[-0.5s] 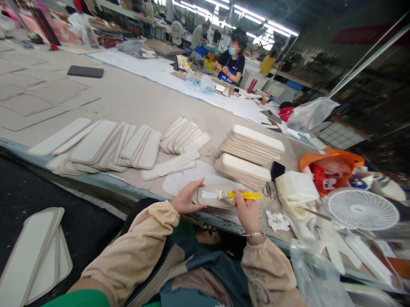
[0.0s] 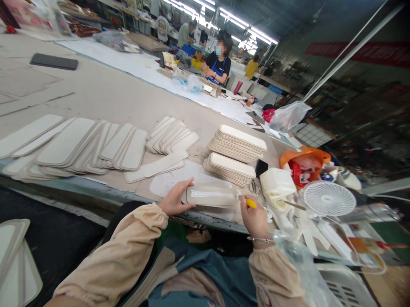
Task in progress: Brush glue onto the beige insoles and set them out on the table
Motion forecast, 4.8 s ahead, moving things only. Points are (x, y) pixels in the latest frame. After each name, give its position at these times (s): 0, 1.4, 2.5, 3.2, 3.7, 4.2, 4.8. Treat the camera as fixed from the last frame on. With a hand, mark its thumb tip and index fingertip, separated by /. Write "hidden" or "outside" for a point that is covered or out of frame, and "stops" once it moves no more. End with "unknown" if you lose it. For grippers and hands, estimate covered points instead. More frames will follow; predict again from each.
yellow glue brush: (248, 201) (254, 197) (225, 197) (218, 194) (261, 199) (222, 207) (275, 217)
right hand: (241, 198)/(241, 199) (250, 191)/(245, 202) (222, 193)/(217, 196) (218, 188)/(212, 197) (257, 191)/(251, 198) (217, 203)/(212, 204) (266, 208)/(262, 214)

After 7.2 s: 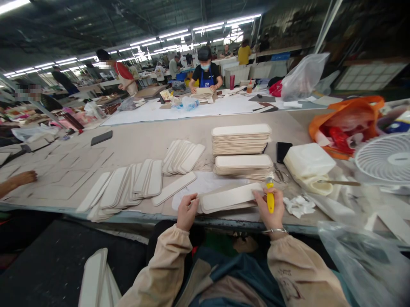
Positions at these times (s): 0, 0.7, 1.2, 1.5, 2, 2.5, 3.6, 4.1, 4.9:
yellow glue brush: (270, 194) (268, 194) (269, 195) (257, 199) (250, 203) (270, 197) stops
left hand: (197, 199)/(197, 195) (206, 212)/(208, 207) stops
right hand: (255, 193)/(266, 191) (254, 193)/(264, 191) (255, 194)/(264, 191) (248, 203)/(248, 201) (245, 206)/(244, 205) (260, 197)/(265, 194) stops

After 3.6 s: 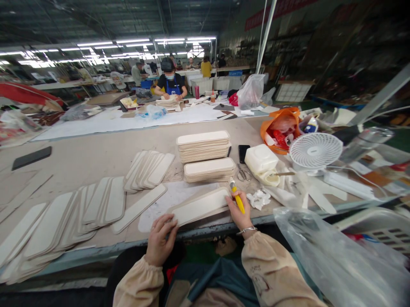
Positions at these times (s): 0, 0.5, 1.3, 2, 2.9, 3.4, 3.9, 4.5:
yellow glue brush: (237, 197) (237, 197) (236, 197) (224, 205) hidden hidden (250, 233) (242, 261)
beige insole: (201, 213) (201, 214) (200, 214) (197, 216) (183, 206) (191, 220) (200, 237) (181, 263)
white insole strip: (201, 206) (200, 207) (200, 207) (196, 209) (184, 206) (191, 218) (199, 233) (180, 257)
right hand: (228, 198)/(233, 196) (228, 198)/(233, 197) (228, 198)/(232, 197) (217, 209)/(216, 209) unknown

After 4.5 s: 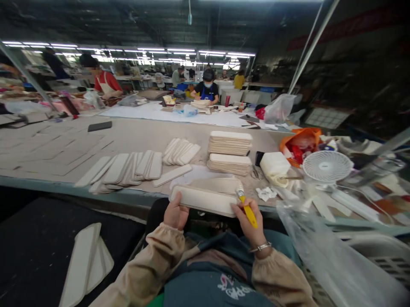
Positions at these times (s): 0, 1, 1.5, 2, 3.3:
yellow glue brush: (247, 209) (264, 179) (263, 175) (264, 160) (295, 184)
beige insole: (205, 204) (224, 176) (226, 171) (231, 160) (231, 159)
white insole strip: (205, 200) (224, 173) (226, 168) (232, 157) (232, 157)
left hand: (180, 192)/(180, 186) (202, 169)/(204, 163) (205, 163)/(207, 159) (217, 155)/(214, 156) (209, 235)/(209, 235)
right hand: (234, 206)/(244, 206) (254, 173)/(259, 178) (254, 169)/(259, 173) (255, 156)/(261, 159) (286, 176)/(287, 180)

